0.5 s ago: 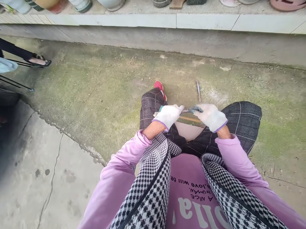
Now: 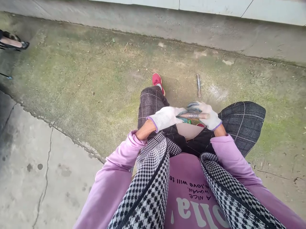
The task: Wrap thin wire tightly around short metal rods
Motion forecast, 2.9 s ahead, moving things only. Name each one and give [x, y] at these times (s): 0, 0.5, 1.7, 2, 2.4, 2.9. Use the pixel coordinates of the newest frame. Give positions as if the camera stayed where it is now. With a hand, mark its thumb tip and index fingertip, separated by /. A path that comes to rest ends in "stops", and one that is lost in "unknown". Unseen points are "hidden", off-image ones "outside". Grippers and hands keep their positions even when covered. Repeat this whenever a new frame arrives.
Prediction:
thick brown wire-wrapped stick: [189, 115] [182, 109] [189, 112] [183, 114] [179, 104] [188, 121]
thin silver wire: hidden hidden hidden hidden [182, 112] [190, 111]
left hand: [184, 120]/[184, 118] [176, 112]/[177, 109] [182, 118]/[177, 119] [175, 116]/[176, 114] [171, 110]/[172, 105] [178, 122]/[180, 123]
right hand: [188, 113]/[186, 113] [185, 114]/[182, 114] [184, 112]/[189, 116] [187, 109]/[188, 111] [183, 119]/[182, 121] [192, 106]/[193, 108]

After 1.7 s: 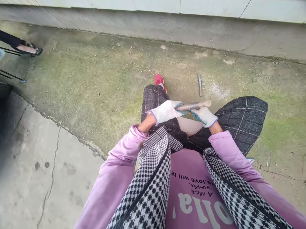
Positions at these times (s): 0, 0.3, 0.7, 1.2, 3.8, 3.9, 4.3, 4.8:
thick brown wire-wrapped stick: [189, 107] [184, 110] [180, 101] [189, 117] hidden [188, 103] [197, 94] [200, 90]
thin silver wire: hidden hidden [183, 108] [191, 107] hidden hidden hidden [195, 103]
left hand: [183, 113]/[178, 114] [176, 112]/[177, 111] [173, 107]/[173, 102] [179, 118]/[181, 119] unknown
right hand: [185, 108]/[190, 112] [188, 105]/[189, 107] [184, 114]/[183, 116] [193, 102]/[194, 104] [191, 110]/[187, 104] [194, 108]/[190, 102] [198, 103]/[196, 101] [196, 101]/[200, 103]

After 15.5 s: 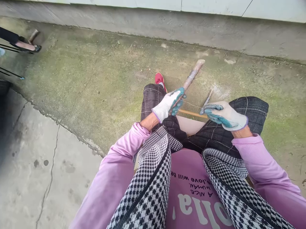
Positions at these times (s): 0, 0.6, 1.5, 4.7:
thick brown wire-wrapped stick: [188, 82] [192, 116] [192, 114] hidden
left hand: [190, 85]/[185, 98] [181, 116]/[182, 116] [182, 113]/[182, 112] unknown
right hand: [201, 113]/[202, 112] [204, 111]/[198, 112] [208, 104]/[206, 106] [201, 77]/[203, 79]

